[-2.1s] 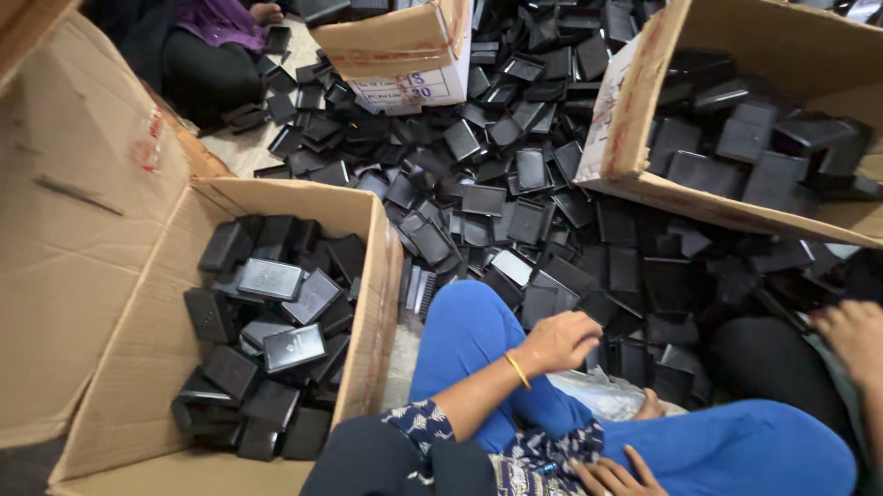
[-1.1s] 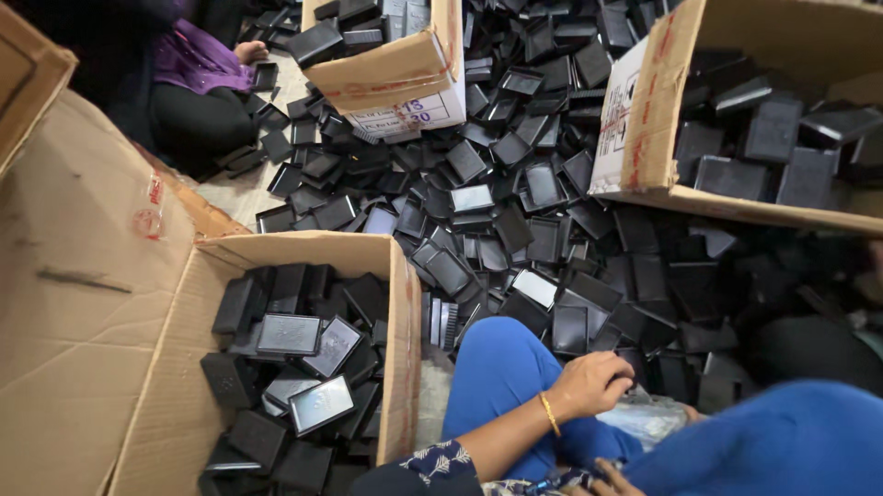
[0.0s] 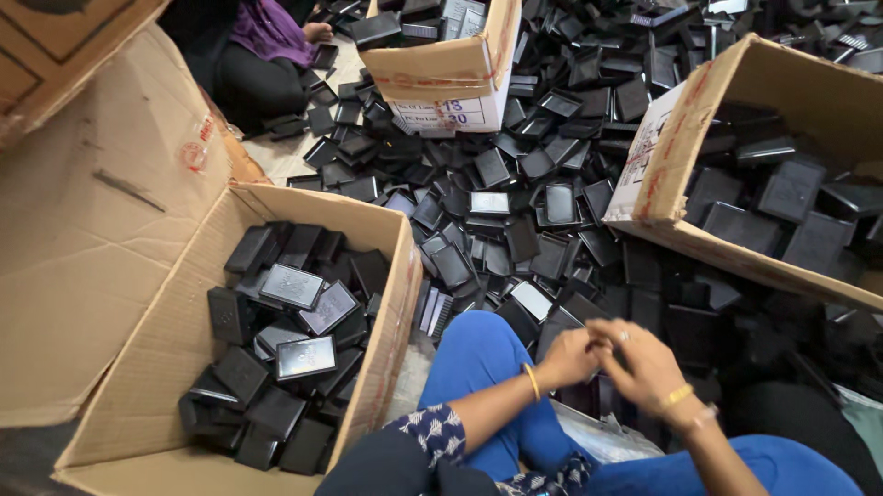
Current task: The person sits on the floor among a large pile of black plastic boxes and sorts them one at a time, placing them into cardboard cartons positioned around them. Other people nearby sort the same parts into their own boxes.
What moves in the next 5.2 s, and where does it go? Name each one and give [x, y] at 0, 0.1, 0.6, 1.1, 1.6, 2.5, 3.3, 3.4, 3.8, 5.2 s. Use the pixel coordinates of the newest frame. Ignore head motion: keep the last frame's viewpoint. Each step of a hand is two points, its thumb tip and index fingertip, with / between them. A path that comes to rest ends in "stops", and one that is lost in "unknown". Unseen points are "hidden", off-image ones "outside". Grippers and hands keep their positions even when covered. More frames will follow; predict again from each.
black plastic case: hidden hidden hidden hidden [584, 317] [601, 312] [603, 311] [603, 311] [599, 313] [616, 308]
left hand: [609, 353]/[608, 344] [617, 336]/[616, 330] [578, 358]/[584, 324] [577, 350]/[578, 316] [575, 311]/[577, 297] [606, 308]/[606, 297] [607, 307]/[607, 296] [608, 307]/[606, 296] [602, 305]/[602, 296] [583, 306]/[593, 283]
right hand: [602, 354]/[593, 326] [596, 326]/[597, 304] [594, 335]/[598, 323] [600, 341]/[609, 324] [601, 338]/[618, 318] [624, 319]/[621, 303] [625, 318]/[623, 302] [625, 318]/[623, 303] [649, 309]/[620, 312] [625, 321]/[640, 296]

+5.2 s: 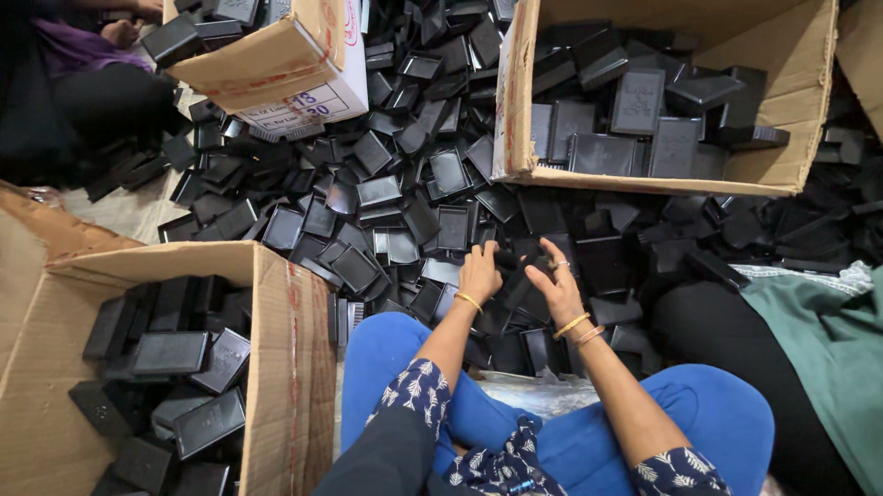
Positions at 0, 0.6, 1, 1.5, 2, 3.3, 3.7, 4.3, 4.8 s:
black plastic case: [530, 258] [536, 254] [547, 258] [532, 270] [528, 268] [673, 15] [694, 52] hidden hidden
black plastic case: hidden hidden hidden hidden hidden hidden hidden [525, 262] [551, 272]
left hand: [496, 266]/[498, 241] [492, 262]/[497, 239] [493, 249]/[488, 227] [517, 300]/[526, 258] [518, 290]/[522, 248] [508, 262]/[486, 232] [508, 325]/[506, 296] [536, 275]/[534, 277] [513, 247]/[504, 249]
right hand: [530, 272]/[541, 242] [531, 267]/[545, 240] [535, 263]/[554, 244] [540, 266]/[536, 253] [544, 262]/[540, 241] [628, 150]/[681, 103] [552, 285]/[557, 270] [541, 263]/[532, 249] [564, 252]/[548, 255]

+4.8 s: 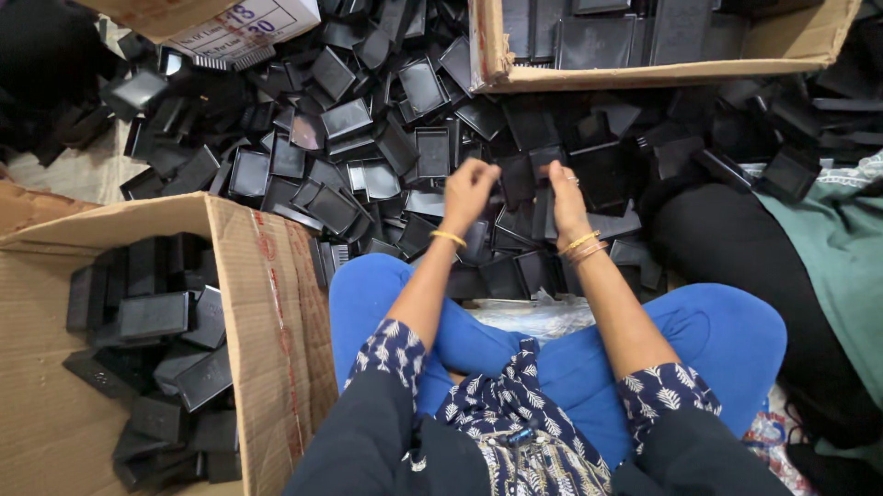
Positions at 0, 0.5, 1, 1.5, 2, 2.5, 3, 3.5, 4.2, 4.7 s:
black plastic case: [542, 186] [547, 202] [546, 174] [498, 190] [503, 189] [533, 180] [522, 177] outside hidden hidden
left hand: [499, 163]/[490, 167] [463, 178]/[441, 153] [462, 180]/[448, 155] [496, 215]/[482, 165] [496, 207]/[485, 170] [519, 210]/[513, 171] [502, 186]/[499, 165] [481, 45]/outside [472, 198]/[470, 201] [468, 190]/[466, 180]
right hand: [556, 163]/[539, 168] [562, 162]/[548, 161] [536, 175]/[554, 148] [508, 218]/[511, 163] [515, 216]/[514, 161] [565, 158]/[544, 158] [540, 174]/[541, 158] [525, 185]/[531, 171] [517, 196]/[521, 182] [516, 196]/[522, 183]

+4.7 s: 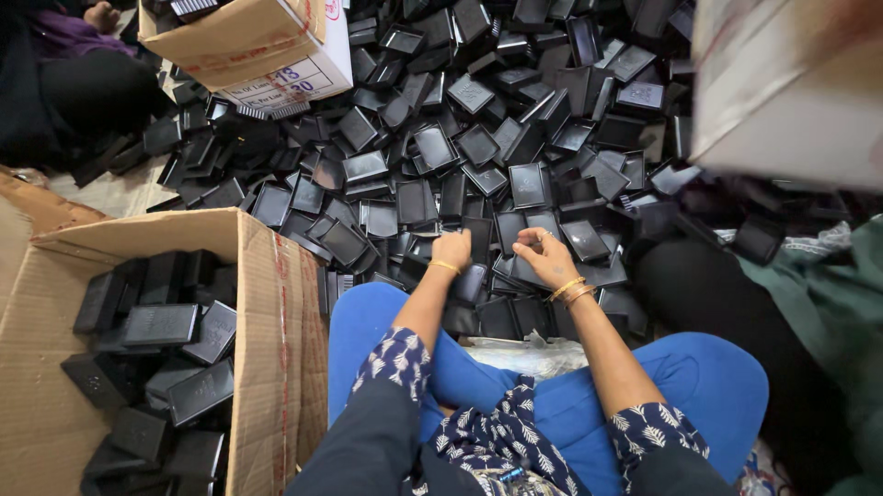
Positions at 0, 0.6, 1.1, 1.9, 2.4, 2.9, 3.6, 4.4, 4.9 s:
black plastic case half: hidden [539, 233] [564, 236] [561, 236] [558, 236] [556, 237] [543, 258] [529, 234] [549, 235]
black plastic case lid: hidden hidden hidden hidden hidden [522, 235] [499, 252] hidden hidden
left hand: [470, 239]/[469, 230] [517, 258]/[524, 236] [531, 310]/[548, 278] [522, 276]/[524, 267] [538, 320]/[571, 293] [511, 246]/[510, 232] [576, 355]/[597, 323] [548, 292]/[558, 288] [527, 239]/[522, 227]
right hand: [514, 246]/[520, 235] [554, 215]/[538, 218] [583, 209]/[584, 206] [575, 210]/[575, 209] [574, 209]/[573, 208] [569, 210]/[573, 209] [543, 225]/[561, 207] [527, 235]/[537, 221] [533, 234]/[555, 214]

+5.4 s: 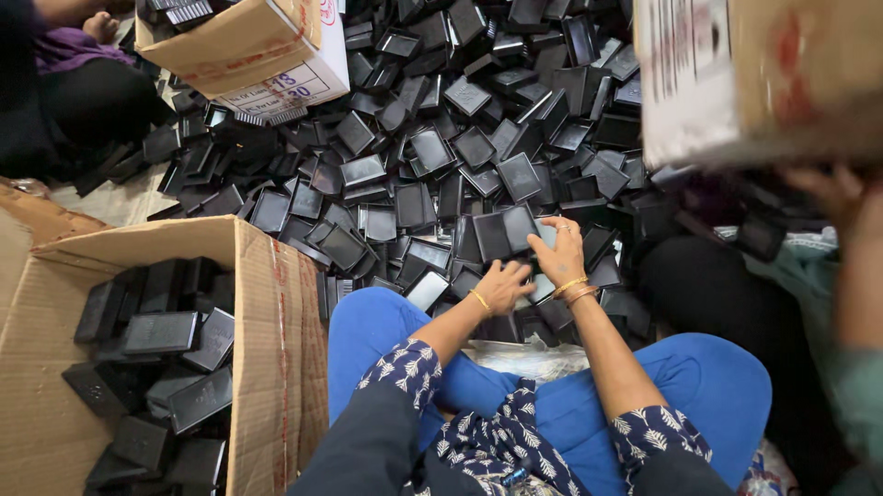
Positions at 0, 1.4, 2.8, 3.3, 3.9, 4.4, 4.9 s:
open cardboard carton with white printed sides: [766, 76] [766, 76] [766, 76] [766, 76] [766, 76] [638, 63] [630, 68]
left hand: [522, 302]/[545, 283] [520, 233]/[517, 232] [430, 264]/[424, 246] [471, 231]/[461, 215] [509, 218]/[492, 179] [541, 105]/[513, 86] [444, 192]/[435, 170]
right hand: [528, 235]/[544, 219] [536, 229]/[550, 194] [534, 228]/[542, 203] [533, 229]/[542, 205] stops

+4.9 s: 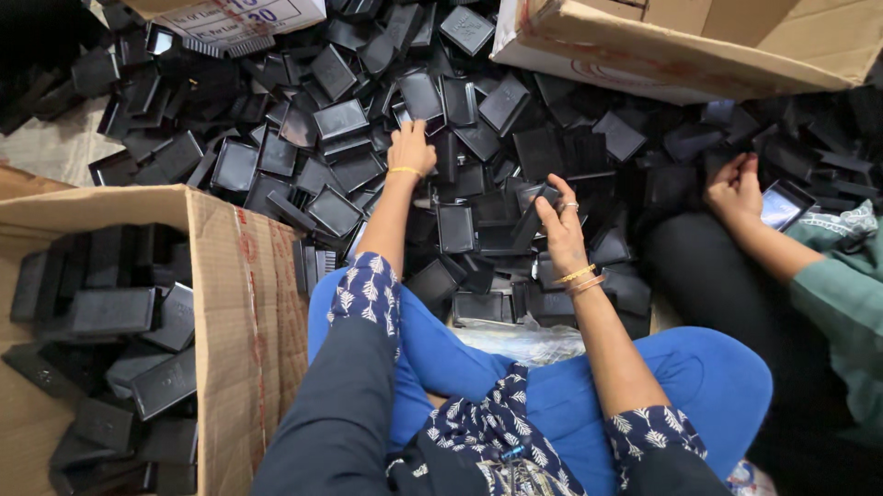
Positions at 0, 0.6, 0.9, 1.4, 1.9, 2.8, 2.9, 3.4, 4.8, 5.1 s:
black plastic case half: [535, 211] [537, 213] [536, 211] [534, 212] [551, 203] [516, 209] [513, 210] [542, 199] [532, 200] [531, 204]
left hand: [436, 146]/[426, 121] [434, 159]/[408, 134] [398, 169]/[373, 143] [424, 169]/[422, 156] [461, 157]/[460, 162] [517, 212]/[499, 193] [515, 212]/[501, 198] [532, 236]/[526, 191] [464, 243]/[457, 199] [467, 237]/[470, 214]
right hand: [540, 201]/[550, 175] [539, 204]/[548, 180] [540, 203]/[548, 178] [535, 204]/[547, 177] [559, 186]/[570, 163] [530, 206]/[521, 181] [526, 206]/[518, 181] [567, 185]/[542, 186] [550, 184]/[549, 176] [547, 187]/[543, 180]

